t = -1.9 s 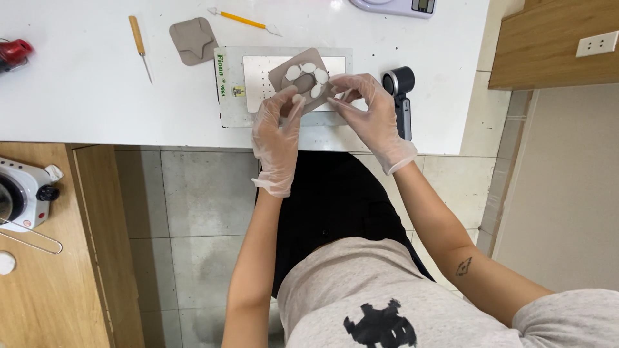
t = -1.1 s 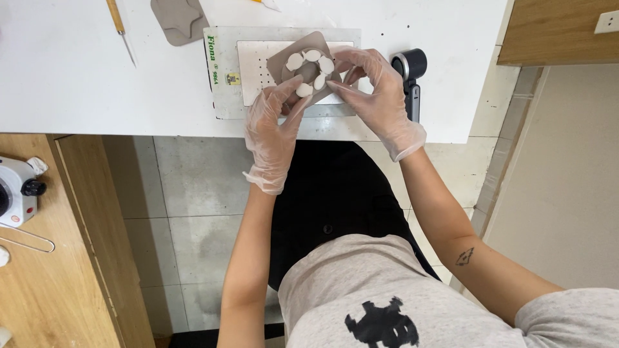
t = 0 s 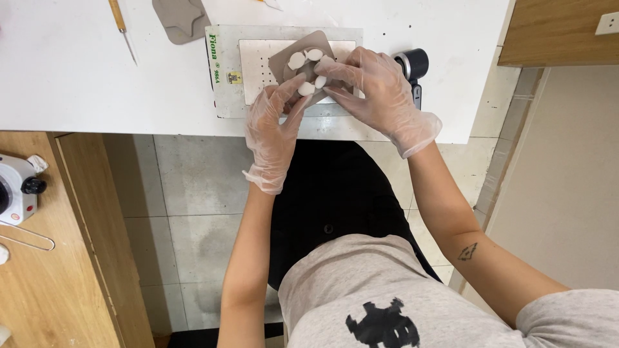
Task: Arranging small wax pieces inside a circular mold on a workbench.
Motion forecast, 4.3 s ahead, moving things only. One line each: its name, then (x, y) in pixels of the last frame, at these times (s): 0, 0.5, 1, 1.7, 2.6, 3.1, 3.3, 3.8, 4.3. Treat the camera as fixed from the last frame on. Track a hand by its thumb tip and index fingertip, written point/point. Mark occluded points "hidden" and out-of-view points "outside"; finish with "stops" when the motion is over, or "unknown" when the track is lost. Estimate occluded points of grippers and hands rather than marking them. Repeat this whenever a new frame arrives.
small white oval wax piece: hidden hidden hidden hidden (356, 137) (336, 199) (330, 203) (303, 146) (286, 80)
left hand: (310, 99)/(302, 75) (310, 102)/(295, 68) (312, 100)/(278, 50) (311, 98)/(281, 45) (319, 149)/(330, 141) (328, 195)/(338, 190) (319, 194)/(334, 196) (305, 156)/(310, 144) (293, 89)/(277, 75)
right hand: (329, 91)/(319, 67) (333, 88)/(329, 48) (366, 41)/(362, 14) outside (366, 141)/(364, 128) (345, 209)/(337, 198) (344, 212)/(334, 199) (362, 167)/(349, 151) (366, 129)/(358, 118)

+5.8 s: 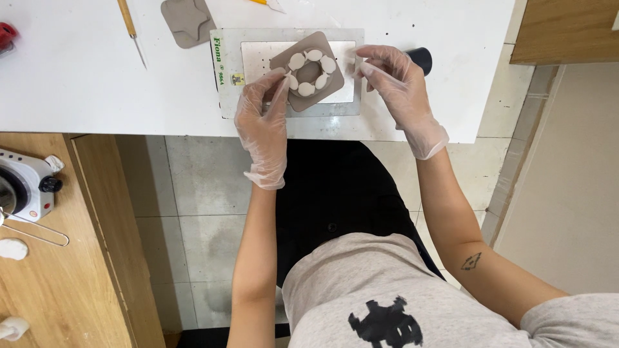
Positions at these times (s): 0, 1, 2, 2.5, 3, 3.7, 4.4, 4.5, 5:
left hand: (287, 85)/(281, 72) (286, 88)/(278, 75) (289, 87)/(283, 75) (288, 86)/(282, 75) (288, 88)/(279, 70) (285, 80)/(278, 58) (285, 78)/(280, 56) (285, 78)/(280, 57) (304, 99)/(278, 57)
right hand: (366, 67)/(361, 53) (309, 28)/(294, 45) (309, 38)/(296, 51) (309, 42)/(297, 51) (329, 34)/(308, 48) (328, 41)/(313, 51) (335, 47)/(315, 48) (335, 49)/(315, 49) (340, 61)/(327, 48)

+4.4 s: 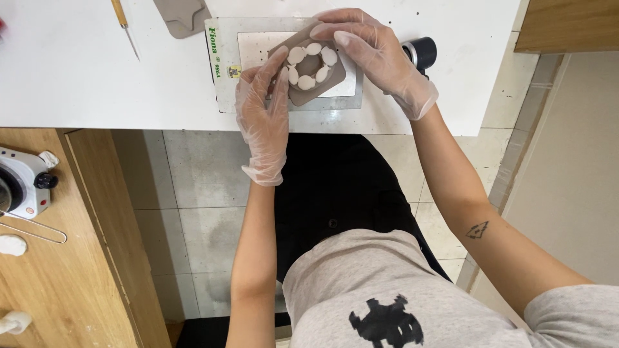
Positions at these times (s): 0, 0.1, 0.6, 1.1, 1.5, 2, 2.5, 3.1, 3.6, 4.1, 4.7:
left hand: (288, 72)/(283, 49) (288, 72)/(283, 49) (308, 94)/(281, 50) (309, 94)/(283, 50) (309, 96)/(282, 51) (309, 96)/(283, 50) (310, 96)/(281, 50) (316, 95)/(277, 48) (314, 93)/(277, 47) (313, 97)/(278, 62) (314, 98)/(278, 65)
right hand: (341, 39)/(319, 40) (340, 41)/(319, 41) (345, 54)/(332, 39) (344, 58)/(333, 46) (344, 63)/(335, 37) (336, 76)/(329, 33) (335, 73)/(329, 39) (334, 80)/(329, 42) (334, 78)/(329, 43) (335, 82)/(336, 46) (336, 87)/(342, 46)

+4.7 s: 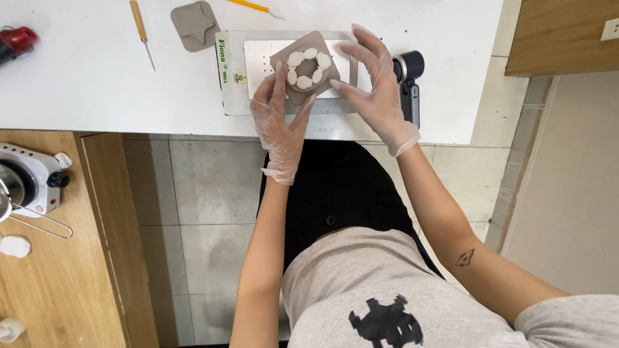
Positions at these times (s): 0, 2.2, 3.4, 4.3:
small white oval wax piece: (292, 77) hidden (296, 163) (282, 80)
right hand: (332, 89)/(337, 53) (291, 74)/(314, 66) (302, 173)/(300, 155) (332, 124)/(325, 99)

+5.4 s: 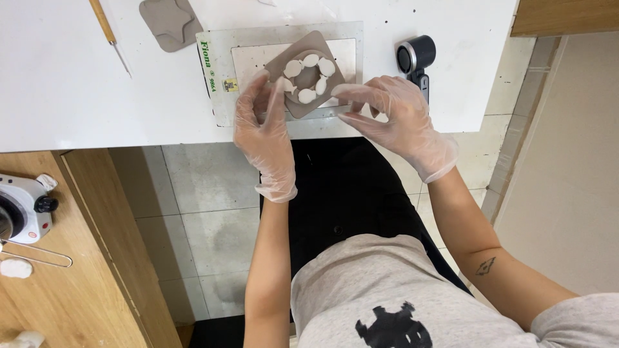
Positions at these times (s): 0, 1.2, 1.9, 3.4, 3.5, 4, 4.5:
left hand: (282, 90)/(266, 77) (283, 99)/(273, 85) (285, 98)/(277, 85) (283, 94)/(278, 66) (290, 95)/(274, 65) (325, 109)/(278, 50) (295, 92)/(272, 66)
right hand: (341, 115)/(336, 90) (316, 35)/(293, 49) (321, 114)/(318, 42) (318, 112)/(313, 49) (324, 108)/(321, 46) (323, 109)/(310, 53) (318, 109)/(308, 61)

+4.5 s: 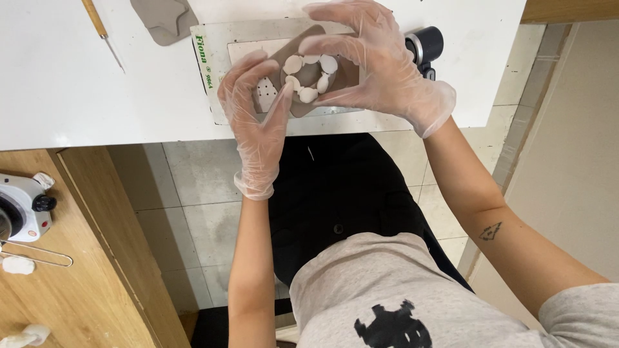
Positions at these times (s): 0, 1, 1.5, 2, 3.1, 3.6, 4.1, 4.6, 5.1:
gray square mold with circular cavity: (308, 72) (308, 75) (309, 74) (309, 74) (309, 75) (309, 76) (309, 74) (301, 73) (298, 82)
left hand: (297, 88)/(272, 61) (291, 88)/(279, 76) (283, 87)/(281, 60) (289, 88)/(286, 67) (292, 91)/(286, 69) (291, 91)/(285, 76) (290, 92)/(280, 74) (310, 107)/(260, 69) (305, 107)/(263, 72)
right hand: (321, 105)/(310, 55) (318, 108)/(312, 84) (317, 103)/(318, 60) (316, 102)/(318, 54) (319, 109)/(302, 56) (313, 108)/(299, 58) (335, 104)/(325, 39) (331, 109)/(326, 43) (327, 106)/(325, 58)

